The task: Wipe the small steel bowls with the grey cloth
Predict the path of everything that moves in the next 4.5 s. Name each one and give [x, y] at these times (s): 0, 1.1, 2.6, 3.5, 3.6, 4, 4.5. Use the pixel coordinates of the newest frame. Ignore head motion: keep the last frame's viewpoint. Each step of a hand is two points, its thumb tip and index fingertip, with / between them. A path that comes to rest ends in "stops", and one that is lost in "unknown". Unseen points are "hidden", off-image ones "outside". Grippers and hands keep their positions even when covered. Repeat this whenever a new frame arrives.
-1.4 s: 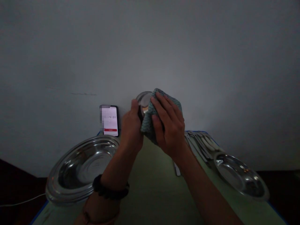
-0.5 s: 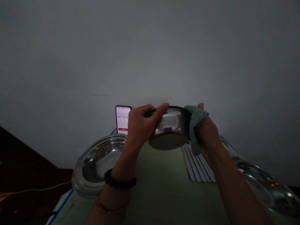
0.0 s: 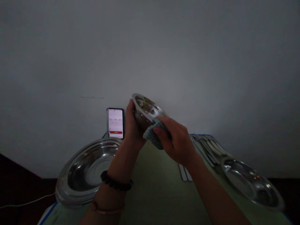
small steel bowl: [149, 112] [150, 113] [167, 121] [161, 102] [159, 107] [157, 138] [156, 112]
grey cloth: [155, 133] [152, 134] [179, 121] [167, 124] [169, 125] stops
left hand: [133, 98]/[151, 105] [134, 101]/[151, 102] [166, 112]/[160, 95] [156, 101]/[150, 82] [155, 104]/[149, 86] [155, 124]/[155, 128] [149, 108]/[150, 109]
right hand: [158, 129]/[154, 126] [147, 140]/[135, 125] [178, 113]/[184, 110] [168, 113]/[164, 122] [165, 117]/[164, 121] [171, 123]/[171, 122] [173, 114]/[175, 129]

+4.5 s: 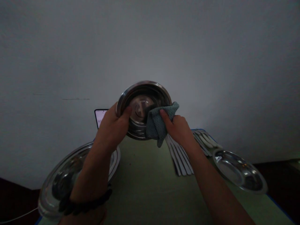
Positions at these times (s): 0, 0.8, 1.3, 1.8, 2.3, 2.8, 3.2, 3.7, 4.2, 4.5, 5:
small steel bowl: [144, 110] [148, 136] [149, 109] [156, 135] [161, 101] [154, 135] [153, 109] [151, 138] [154, 125] [156, 107] [147, 129]
grey cloth: [159, 122] [158, 120] [160, 121] [165, 116] [166, 117] [164, 116] [167, 115] [158, 119] [171, 109] [172, 109] [165, 115]
left hand: [134, 106]/[136, 108] [142, 121]/[144, 127] [140, 108]/[136, 112] unknown
right hand: [161, 111]/[165, 127] [156, 115]/[161, 117] [157, 115]/[161, 111] [164, 118]/[166, 118] [164, 109]/[162, 116] [163, 117]/[164, 115] [165, 108]/[162, 118] [160, 121]/[159, 120] [165, 110]/[168, 112] [169, 108]/[170, 109] [162, 117]/[163, 117]

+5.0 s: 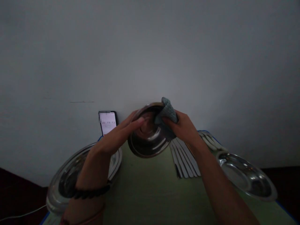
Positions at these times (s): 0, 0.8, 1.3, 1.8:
small steel bowl: [149, 131] [144, 110] hidden hidden
grey cloth: [166, 116] [163, 112] [169, 109] [179, 111]
left hand: [144, 115]/[153, 112] [126, 98]/[138, 95] unknown
right hand: [164, 118]/[164, 119] [165, 112]/[165, 110] [171, 109]/[172, 108] [186, 107]/[178, 99]

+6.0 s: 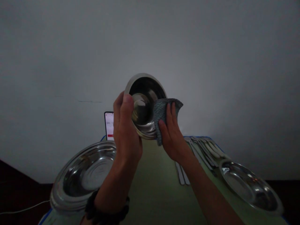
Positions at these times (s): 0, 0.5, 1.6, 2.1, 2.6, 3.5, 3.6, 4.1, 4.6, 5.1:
small steel bowl: [148, 110] [153, 110] hidden [151, 113] [159, 119] [171, 129] [168, 133] [161, 120] [166, 112] [160, 140]
grey cloth: [165, 116] [152, 129] [163, 127] [163, 120] [154, 126] [181, 125] [180, 127] [173, 131] [176, 125] [173, 132]
right hand: [160, 121]/[166, 105] [145, 134]/[135, 119] [154, 134]/[151, 123] [157, 126]/[158, 116] [151, 129]/[152, 126] [175, 117]/[182, 116] [175, 116]/[181, 117] [168, 123]/[172, 119] [176, 114]/[172, 117] [168, 121]/[171, 118]

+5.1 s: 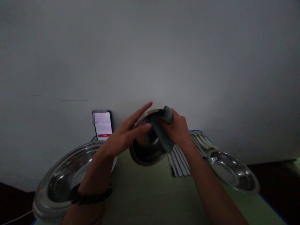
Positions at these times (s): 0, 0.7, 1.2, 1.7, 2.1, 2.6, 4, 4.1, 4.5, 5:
small steel bowl: [150, 137] [149, 107] [149, 132] [148, 107] [148, 115] [152, 136] [145, 116] [149, 131] [150, 125] [145, 122]
grey cloth: [164, 128] [153, 128] [162, 124] [163, 114] [160, 116] [163, 121] [158, 125] [162, 127] [168, 116] [155, 120]
left hand: [151, 128]/[153, 103] [142, 112]/[135, 90] [148, 119]/[146, 102] [148, 113]/[129, 82] [142, 112]/[134, 87] [153, 135]/[154, 105] [136, 108]/[135, 89] [146, 117]/[152, 101] [137, 109]/[140, 96] [131, 105]/[136, 98]
right hand: [158, 118]/[162, 114] [145, 121]/[150, 116] [160, 114]/[163, 112] [161, 114]/[174, 104] [156, 119]/[167, 104] [159, 117]/[164, 117] [154, 120]/[159, 116] [156, 123]/[161, 117] [164, 111]/[174, 103] [155, 137]/[151, 131]

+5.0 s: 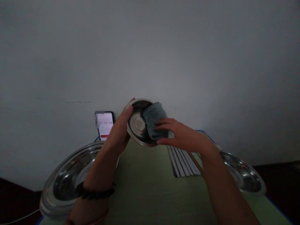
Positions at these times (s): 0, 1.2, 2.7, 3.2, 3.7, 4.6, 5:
small steel bowl: [146, 122] [145, 122] [146, 123] [144, 121] [145, 122] [147, 135] [141, 123]
grey cloth: [156, 121] [156, 120] [159, 129] [157, 133] [151, 139] [170, 120] [159, 120]
left hand: [132, 105]/[137, 99] [132, 106]/[139, 104] [135, 107]/[142, 105] [133, 106]/[142, 104] [133, 107]/[143, 106] [142, 113]/[147, 113] [126, 105]/[140, 107]
right hand: [156, 137]/[152, 131] [168, 125]/[162, 125] [163, 125]/[160, 126] [158, 125]/[157, 118] [148, 131]/[142, 126] [179, 115]/[173, 113] [180, 123]/[169, 124]

